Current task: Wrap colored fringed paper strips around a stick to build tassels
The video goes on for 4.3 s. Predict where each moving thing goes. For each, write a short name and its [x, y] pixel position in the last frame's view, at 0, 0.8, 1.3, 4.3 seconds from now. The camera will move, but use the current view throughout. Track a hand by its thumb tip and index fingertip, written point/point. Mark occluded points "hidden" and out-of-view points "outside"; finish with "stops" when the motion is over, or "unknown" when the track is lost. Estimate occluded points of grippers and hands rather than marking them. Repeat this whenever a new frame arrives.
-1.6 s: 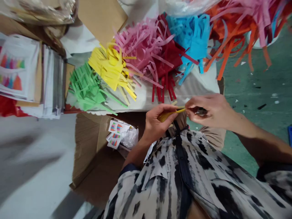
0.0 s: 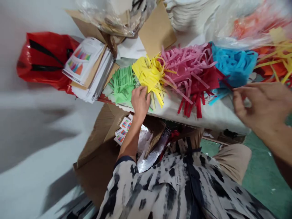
yellow fringed paper sheet: [150, 74] [149, 78] [149, 78] [220, 96]
left hand: [151, 93]/[149, 89] [142, 78]/[144, 80] [143, 79]/[144, 76] [172, 107]/[171, 100]

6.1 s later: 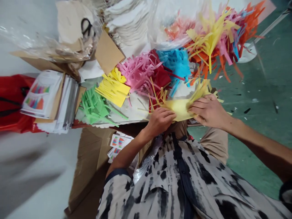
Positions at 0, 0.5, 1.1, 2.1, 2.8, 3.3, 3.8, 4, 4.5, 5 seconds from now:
yellow fringed paper sheet: [182, 108] [184, 106] [183, 110] [185, 109] [183, 114] [187, 107] [183, 108] [185, 109] stops
left hand: [174, 118]/[177, 117] [177, 113]/[174, 116] [175, 111]/[171, 111] [188, 125]/[190, 116] [161, 113]/[160, 111] [174, 113]/[179, 111] [145, 108]/[148, 91] [173, 120]/[181, 108] [176, 112]/[173, 114] [174, 110]/[170, 112]

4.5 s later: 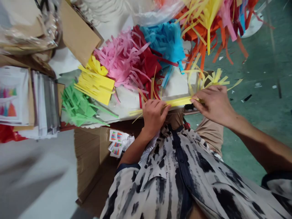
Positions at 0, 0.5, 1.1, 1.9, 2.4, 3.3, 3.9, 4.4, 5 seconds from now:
left hand: [170, 106]/[167, 107] [167, 104]/[164, 106] [173, 108]/[180, 105] [174, 108]/[177, 105] [174, 104]/[172, 104] [170, 99]/[169, 98] [172, 104]/[174, 104] [175, 99]/[172, 100] [172, 99]/[167, 101]
right hand: [192, 100]/[192, 101] [188, 98]/[191, 99] [214, 101]/[205, 96] [187, 105]/[185, 102] [189, 99]/[189, 97] [187, 95]/[184, 94] [191, 100]/[191, 102] [187, 98]/[186, 99] [187, 94]/[190, 95]

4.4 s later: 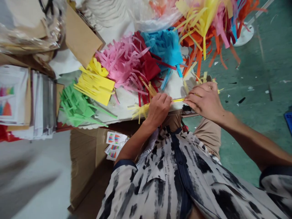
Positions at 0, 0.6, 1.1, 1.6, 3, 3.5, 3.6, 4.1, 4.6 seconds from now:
yellow fringed paper sheet: [178, 100] [178, 101] [177, 101] [175, 98] [146, 96] [147, 93] [145, 93] [143, 97] [142, 106]
left hand: [173, 101]/[170, 101] [171, 100]/[166, 102] [171, 103]/[173, 104] [174, 98]/[170, 104] [141, 66]/[147, 72] [151, 63]/[150, 67] [150, 62]/[150, 67] [151, 73]/[147, 75] [147, 86]/[147, 84]
right hand: [185, 100]/[184, 101] [185, 96]/[188, 97] [181, 102]/[177, 103] [178, 95]/[176, 102] [161, 83]/[157, 80] [142, 27]/[151, 42] [147, 2]/[155, 13] outside/[160, 10] [142, 77]/[150, 80]

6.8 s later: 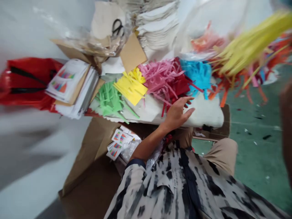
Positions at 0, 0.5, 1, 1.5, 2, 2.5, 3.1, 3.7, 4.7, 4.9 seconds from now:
green fringed paper sheet: [111, 99] [111, 99] [111, 99] [111, 99] [108, 99] [111, 100] [109, 97] [113, 100] [181, 111] [186, 113]
left hand: [194, 109]/[195, 102] [114, 111]/[115, 107] [110, 116]/[113, 111] [112, 109]/[111, 110] [94, 107]/[94, 101] [104, 106]/[108, 105] [98, 100]/[102, 99] [103, 105]/[107, 104] [107, 109]/[105, 101] [114, 117]/[109, 106]

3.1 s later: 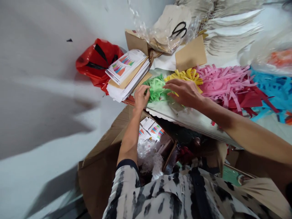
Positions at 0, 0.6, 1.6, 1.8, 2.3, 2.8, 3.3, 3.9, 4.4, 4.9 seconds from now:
green fringed paper sheet: [158, 89] [160, 92] [263, 125] [265, 129] [277, 156] [271, 135] [250, 134] [255, 137] [249, 134] [252, 134]
left hand: [149, 89]/[151, 89] [155, 94]/[155, 95] [153, 100]/[153, 92] [160, 110]/[161, 97] outside/[291, 158] outside/[288, 126] [240, 133]/[245, 132] [249, 135]/[240, 134] [240, 127]/[237, 126] [257, 147]/[266, 144]
right hand: [168, 93]/[163, 88] [165, 92]/[165, 96] outside outside outside outside [285, 145]/[274, 147] [287, 144]/[283, 150] [278, 139]/[275, 134] [276, 134]/[276, 132]

